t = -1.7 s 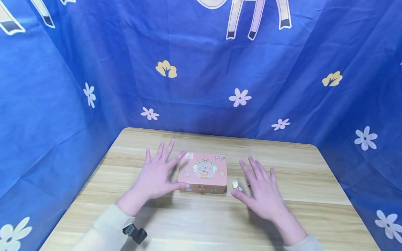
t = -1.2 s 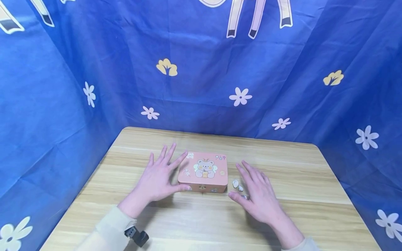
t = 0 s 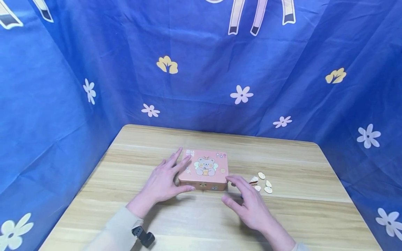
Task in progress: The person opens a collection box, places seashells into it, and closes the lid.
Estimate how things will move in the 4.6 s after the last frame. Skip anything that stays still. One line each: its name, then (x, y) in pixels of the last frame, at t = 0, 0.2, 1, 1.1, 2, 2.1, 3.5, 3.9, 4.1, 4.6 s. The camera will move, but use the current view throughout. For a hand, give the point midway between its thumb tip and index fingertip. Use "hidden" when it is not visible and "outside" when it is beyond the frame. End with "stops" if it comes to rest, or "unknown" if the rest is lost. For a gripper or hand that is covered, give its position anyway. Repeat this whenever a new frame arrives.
right hand: (214, 188) (211, 190) (204, 195) (203, 195) (198, 193) (197, 193) (194, 193) (191, 192) stops

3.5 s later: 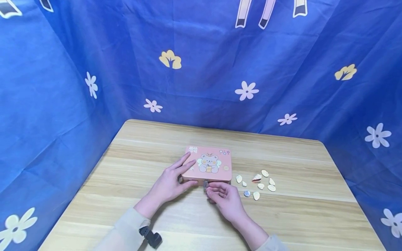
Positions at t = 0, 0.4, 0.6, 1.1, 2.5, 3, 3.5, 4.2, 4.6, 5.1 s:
hinged lid of pink tin box: (208, 163) (208, 163) (207, 163) (208, 163) (208, 161) (208, 160) (209, 158) (209, 155) (210, 154) (209, 152)
left hand: (185, 172) (185, 172) (185, 172) (185, 172) (185, 168) (185, 166) (185, 161) (184, 157) (184, 154) (183, 150)
right hand: (197, 190) (194, 190) (193, 189) (193, 189) (194, 185) (195, 184) (195, 181) (197, 178) (198, 176) (201, 172)

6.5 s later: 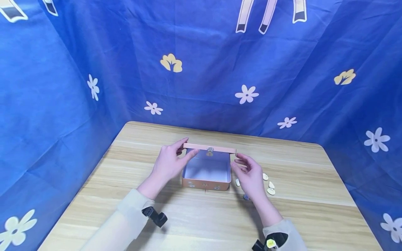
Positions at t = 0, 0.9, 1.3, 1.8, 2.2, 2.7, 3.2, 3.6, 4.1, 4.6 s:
hinged lid of pink tin box: (210, 149) (211, 145) (211, 143) (211, 140) stops
right hand: (224, 159) (219, 152) (219, 151) (218, 148) (217, 146) (216, 144) stops

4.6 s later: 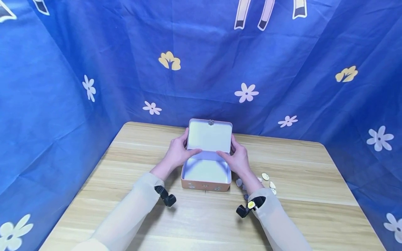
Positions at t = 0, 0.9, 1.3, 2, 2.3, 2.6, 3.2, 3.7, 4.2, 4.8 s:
left hand: (183, 138) (185, 139) (184, 140) (185, 140) (184, 138) (184, 139) (184, 153) (181, 163) (181, 166) (181, 167)
right hand: (214, 142) (213, 143) (213, 143) (213, 144) (213, 144) (219, 143) (224, 152) (230, 163) (244, 170) (254, 173)

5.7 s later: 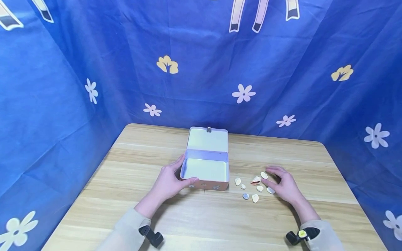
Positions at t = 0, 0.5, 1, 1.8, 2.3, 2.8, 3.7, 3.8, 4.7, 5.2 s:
oval cream seashell: (264, 175) (264, 175) (266, 171) (262, 164) (251, 161) (235, 158) (213, 159) (212, 159) (203, 160) (209, 168)
right hand: (254, 175) (253, 176) (255, 172) (251, 164) (239, 161) (225, 159) (202, 160) (200, 160) (191, 161) (191, 162)

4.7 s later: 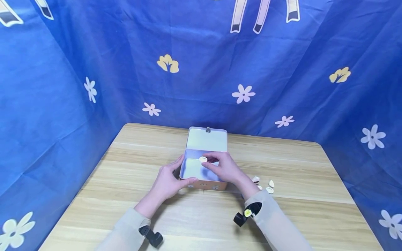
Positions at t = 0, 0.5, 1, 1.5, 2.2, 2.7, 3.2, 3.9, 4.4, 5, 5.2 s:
oval cream seashell: (203, 160) (210, 168) stops
pointed white seashell with red lip: (256, 180) (256, 180) (256, 180) (256, 180) (256, 180) (256, 180) (256, 179) (256, 179) (256, 175) (253, 169) (250, 167)
right hand: (191, 161) (191, 162) (197, 161) (214, 162) (240, 168) (244, 177) (243, 181) (242, 180) (242, 178) (239, 172) (236, 170)

